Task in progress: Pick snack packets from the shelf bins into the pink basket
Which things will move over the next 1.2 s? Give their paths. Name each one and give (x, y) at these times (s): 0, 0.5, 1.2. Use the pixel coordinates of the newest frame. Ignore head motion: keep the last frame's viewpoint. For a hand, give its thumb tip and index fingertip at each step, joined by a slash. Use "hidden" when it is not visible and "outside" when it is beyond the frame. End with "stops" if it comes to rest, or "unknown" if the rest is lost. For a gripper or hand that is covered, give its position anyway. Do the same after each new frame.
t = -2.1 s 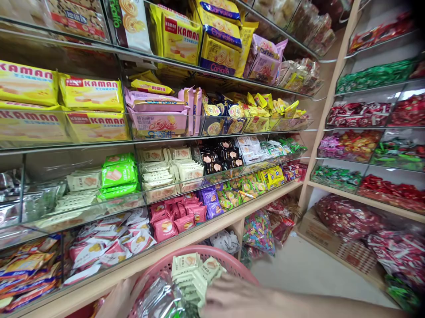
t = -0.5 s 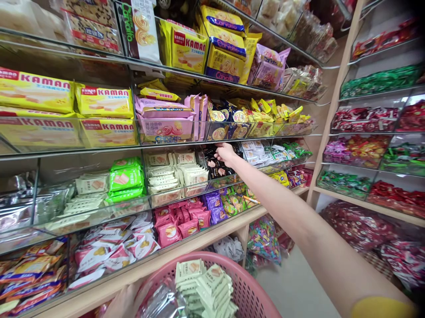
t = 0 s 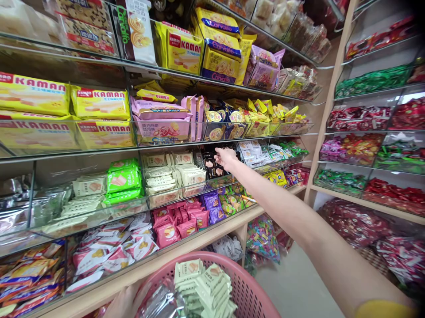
right hand: (214, 149)/(218, 149) (216, 155)/(218, 154) (222, 154)/(224, 156)

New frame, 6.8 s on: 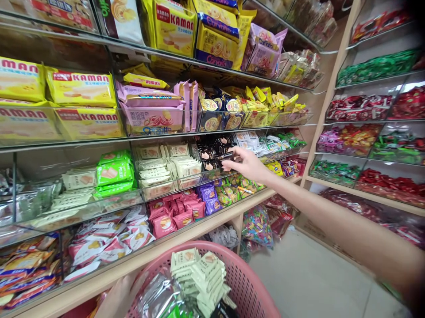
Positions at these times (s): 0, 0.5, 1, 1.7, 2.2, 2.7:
pink plastic basket: (201, 293) (199, 300) (196, 308) (198, 299) (202, 293) hidden
second bunch of black snack packets: (226, 159) (231, 286) (213, 316) (213, 312) (217, 315) (217, 315)
right hand: (222, 164)/(227, 162) (227, 284)/(224, 267) outside/(215, 289) outside/(214, 298) (214, 161)/(210, 155) (206, 159)/(204, 151)

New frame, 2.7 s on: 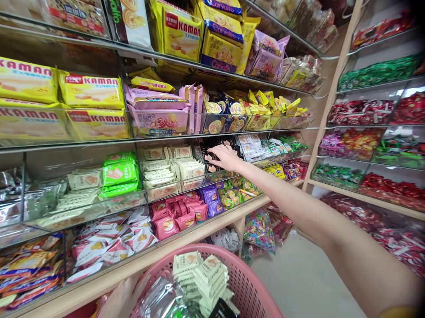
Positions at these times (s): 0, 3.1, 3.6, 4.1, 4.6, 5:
pink plastic basket: hidden (200, 313) (200, 310) outside outside outside
third bunch of black snack packets: (212, 160) hidden hidden outside outside outside

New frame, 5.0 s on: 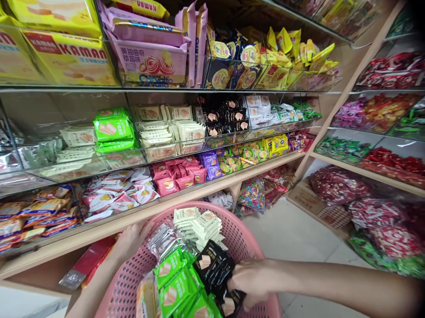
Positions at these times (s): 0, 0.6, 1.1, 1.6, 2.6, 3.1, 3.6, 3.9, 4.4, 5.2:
pink plastic basket: (190, 272) (190, 269) (188, 282) (189, 283) (189, 283) (189, 284) (189, 286) (189, 284) (189, 271) (195, 229)
third bunch of black snack packets: (229, 299) (231, 294) (229, 297) (227, 304) (231, 317) (232, 308) (230, 310) (230, 315) (229, 299) hidden
left hand: (153, 223)/(154, 220) (152, 223)/(153, 222) (153, 223)/(152, 228) (153, 223)/(150, 231) (152, 224)/(150, 231) (153, 224)/(151, 231) (153, 224)/(151, 230) (153, 224)/(152, 228) (151, 224)/(152, 227) (181, 213)/(183, 207)
right hand: (248, 309)/(238, 299) (247, 286)/(248, 297) (245, 292)/(244, 293) (240, 312)/(239, 307) (232, 304)/(228, 302) (247, 307)/(243, 303) (234, 303)/(233, 300) (231, 310)/(232, 306) (240, 260)/(228, 255) (229, 210)/(220, 208)

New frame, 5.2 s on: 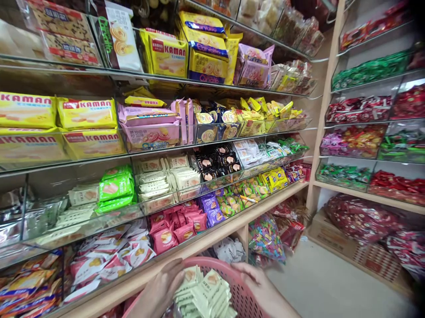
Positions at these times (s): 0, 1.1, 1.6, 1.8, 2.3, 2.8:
pink plastic basket: (199, 302) (201, 291) (201, 295) (202, 297) outside outside
fourth bunch of black snack packets: hidden (205, 162) (207, 161) (209, 159) (224, 163) outside
left hand: (181, 276)/(185, 266) (178, 265)/(187, 260) (179, 264)/(187, 259) (180, 264)/(188, 259) (181, 264)/(189, 262) (182, 266)/(188, 276)
right hand: (237, 269)/(228, 266) (204, 166)/(196, 160) (206, 165)/(202, 162) (205, 163)/(203, 160) (220, 170)/(222, 160) outside/(235, 299)

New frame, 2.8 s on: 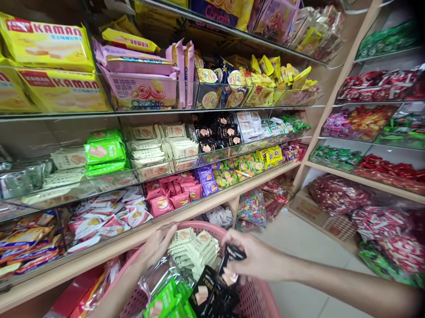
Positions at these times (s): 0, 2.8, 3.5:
pink plastic basket: (193, 283) hidden (193, 252)
right hand: (228, 268)/(224, 252) (214, 138)/(209, 137) (204, 137)/(200, 129)

